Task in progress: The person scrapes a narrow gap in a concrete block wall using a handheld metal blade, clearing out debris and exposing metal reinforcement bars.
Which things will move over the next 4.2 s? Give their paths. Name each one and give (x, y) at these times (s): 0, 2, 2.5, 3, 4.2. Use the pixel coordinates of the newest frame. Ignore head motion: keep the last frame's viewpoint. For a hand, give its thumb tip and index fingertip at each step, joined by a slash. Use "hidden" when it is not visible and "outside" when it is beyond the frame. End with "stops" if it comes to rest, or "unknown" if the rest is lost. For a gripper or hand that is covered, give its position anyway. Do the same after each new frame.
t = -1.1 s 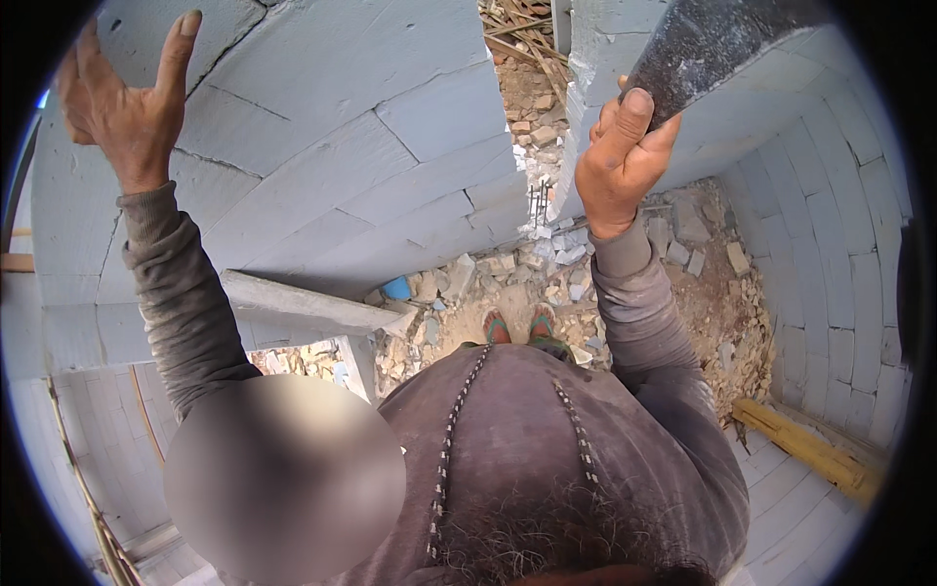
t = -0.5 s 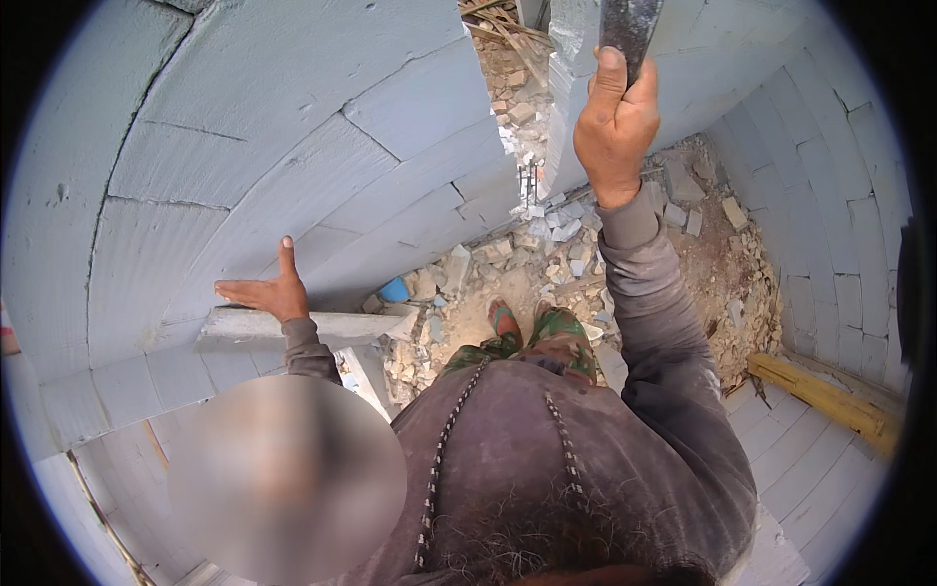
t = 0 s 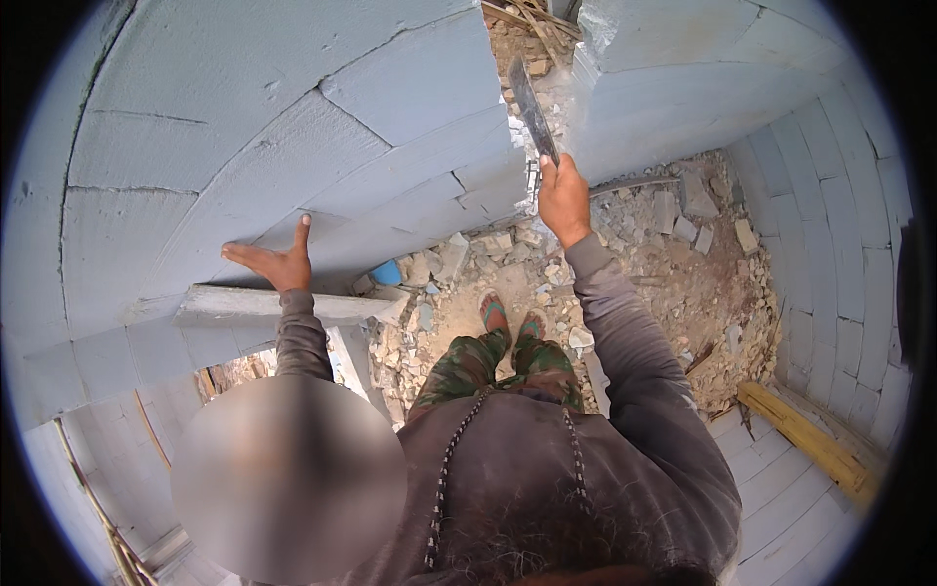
dark metal machete blade: (533, 113) (548, 158) (530, 164) hidden (528, 163)
left hand: (307, 219)/(229, 247) (441, 234)/(398, 227) (451, 233)/(410, 224) (452, 235)/(412, 225) (405, 206)/(346, 219)
right hand: (545, 158)/(551, 168) (555, 168)/(568, 161) (537, 186)/(549, 192) (611, 268)/(603, 239) (536, 192)/(541, 187)

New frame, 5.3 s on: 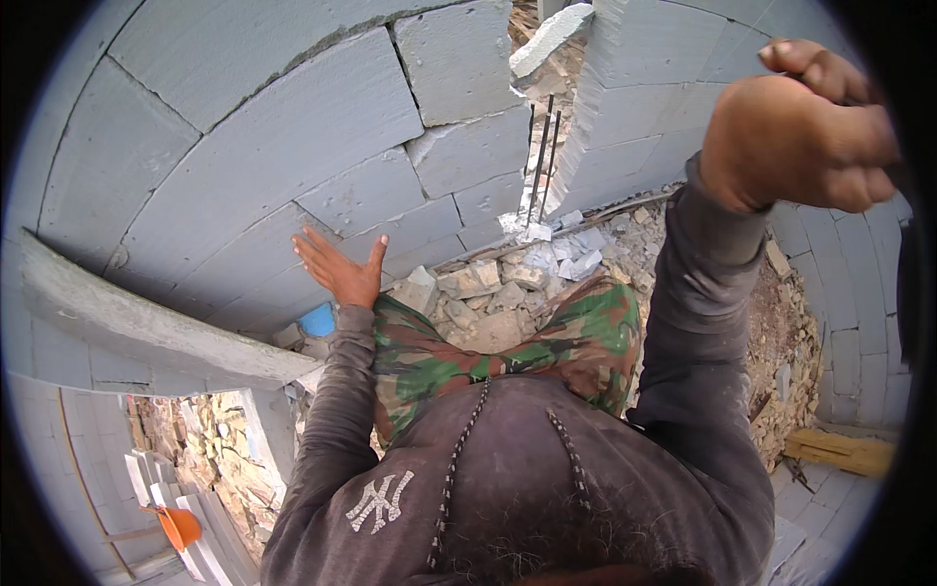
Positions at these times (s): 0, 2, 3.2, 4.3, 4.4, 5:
dark metal machete blade: hidden hidden hidden (530, 158) (525, 144) (806, 91)
left hand: (383, 240)/(302, 231) (337, 210)/(246, 215) (393, 275)/(335, 258) (395, 278)/(372, 266) stops

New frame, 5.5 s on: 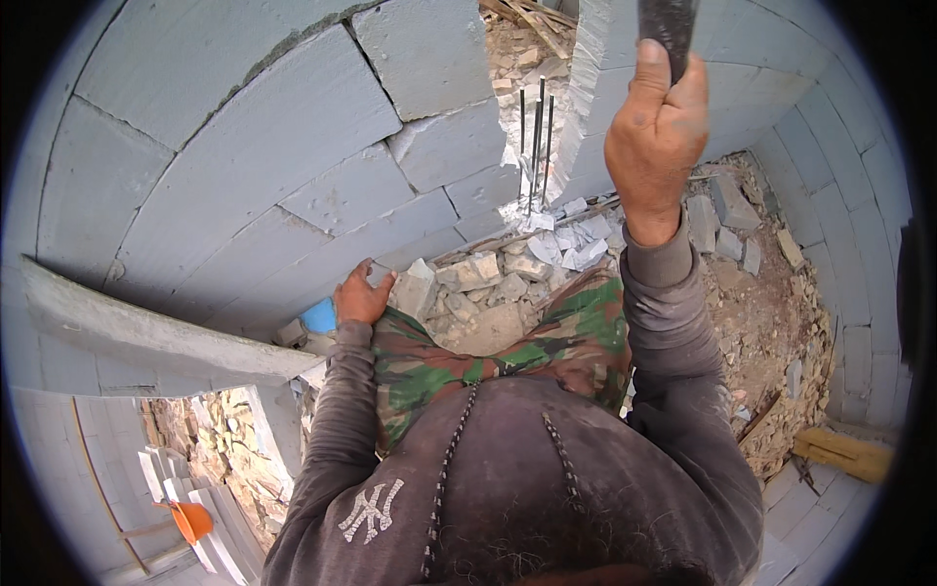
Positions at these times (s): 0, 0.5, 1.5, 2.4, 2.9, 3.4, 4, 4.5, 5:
dark metal machete blade: (668, 29) (525, 99) hidden outside (528, 98) (521, 180) (547, 115) (764, 5) (522, 205)
left hand: (392, 276)/(368, 262) (391, 280)/(367, 267) (402, 274)/(377, 259) (449, 242)/(458, 189) (456, 243)/(459, 188) (433, 258)/(410, 202) (433, 279)/(405, 234) (426, 292)/(406, 260) (434, 290)/(416, 265)
right hand: (652, 51)/(647, 52) (542, 157)/(548, 166) unknown

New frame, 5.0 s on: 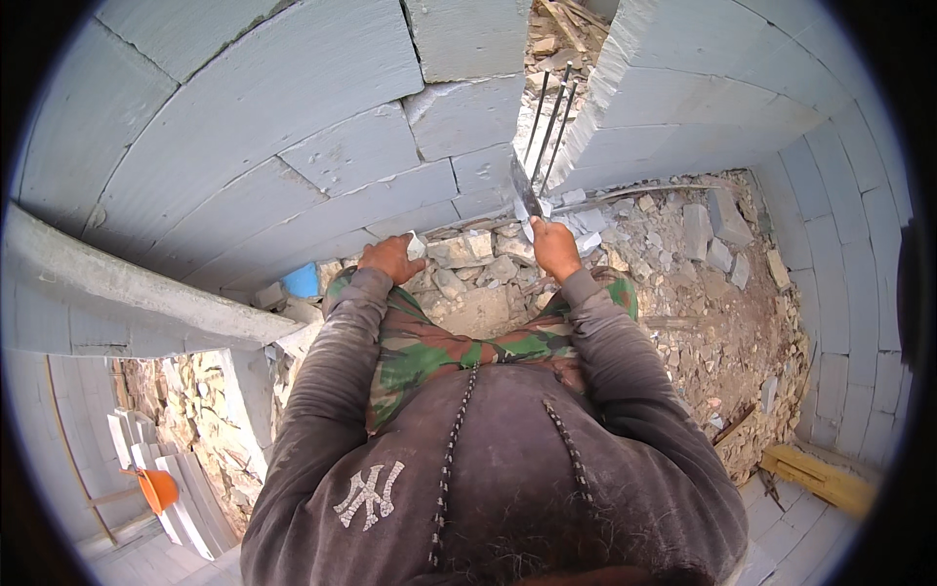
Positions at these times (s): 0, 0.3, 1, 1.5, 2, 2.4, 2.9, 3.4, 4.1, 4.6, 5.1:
dark metal machete blade: (524, 188) (539, 194) (664, 82) (516, 212) (507, 157) (539, 206) (588, 164) (568, 198) (567, 198) (622, 136) (644, 71)
left hand: (425, 264)/(408, 237) (422, 264)/(407, 236) (368, 245)/(351, 232) (388, 246)/(370, 233) (360, 277)/(340, 264) (374, 262)/(355, 248) (346, 273)/(330, 262) (330, 298)/(311, 288) (321, 299)/(301, 290) (315, 314)/(294, 307) (312, 319)/(292, 310)
right hand: (533, 219)/(537, 235) (553, 226)/(555, 249) (649, 73)/(627, 73) (521, 241)/(526, 245) (507, 164)/(501, 178) (559, 227)/(564, 228) (604, 204)/(607, 211) (573, 223)/(577, 235) (569, 218)/(574, 227) (589, 164)/(586, 170) (600, 129)/(592, 143)

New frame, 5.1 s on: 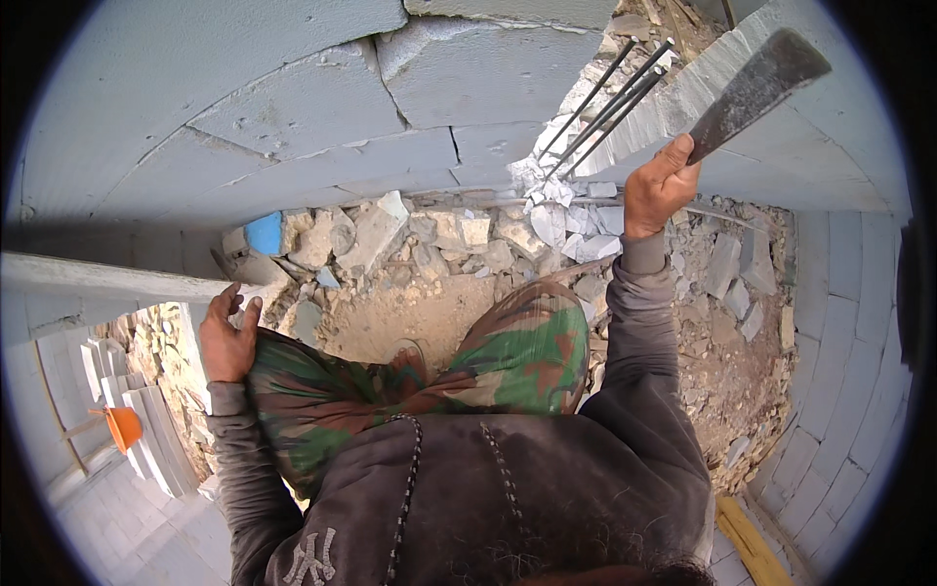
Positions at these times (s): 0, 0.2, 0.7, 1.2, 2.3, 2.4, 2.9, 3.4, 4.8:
dark metal machete blade: (754, 92) (591, 190) (592, 183) (621, 191) (659, 183) (636, 183) (628, 285) (612, 368) hidden
left hand: (256, 302)/(237, 286) (252, 295)/(234, 281) (255, 296)/(238, 281) (279, 279)/(262, 261) (342, 227)/(326, 205) (347, 228)/(332, 204) (321, 259)/(305, 238) (320, 347)/(316, 329) unknown
right hand: (671, 140)/(653, 151) (589, 212)/(586, 227) (590, 208)/(590, 221) (620, 245)/(620, 262) (657, 255)/(664, 243) (647, 227)/(652, 214) (605, 191)/(603, 190) (615, 388)/(619, 391) unknown

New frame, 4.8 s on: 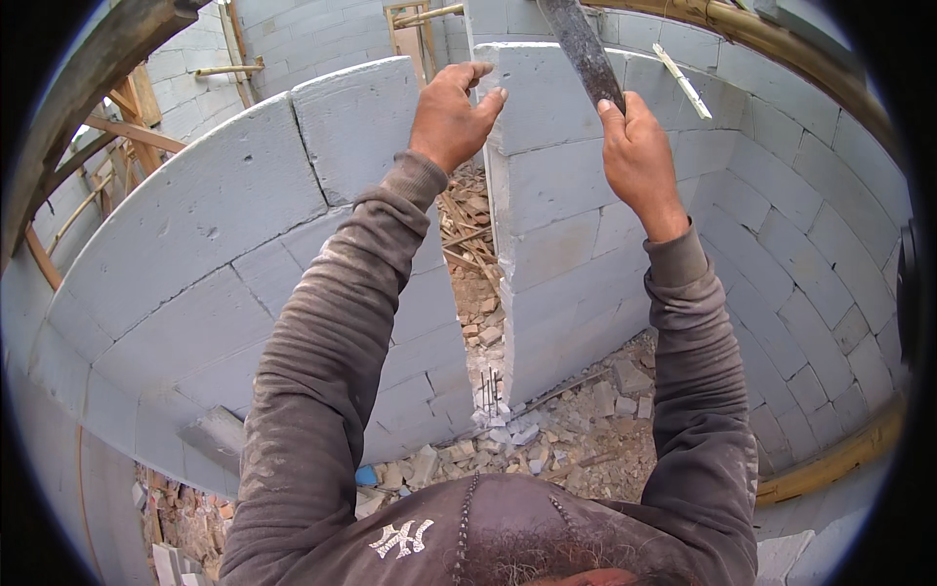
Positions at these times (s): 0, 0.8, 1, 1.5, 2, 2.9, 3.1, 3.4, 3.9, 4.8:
dark metal machete blade: (583, 50) outside outside outside (517, 32) (505, 51) (502, 56) (498, 63) (508, 42) hidden
left hand: (502, 93)/(482, 67) (519, 142)/(499, 116) (525, 184)/(509, 150) (458, 439)/(453, 431) unknown
right hand: (607, 100)/(611, 117) outside/(574, 6) outside outside (550, 45)/(564, 46) outside outside (534, 74)/(554, 84) (544, 74)/(564, 82) outside

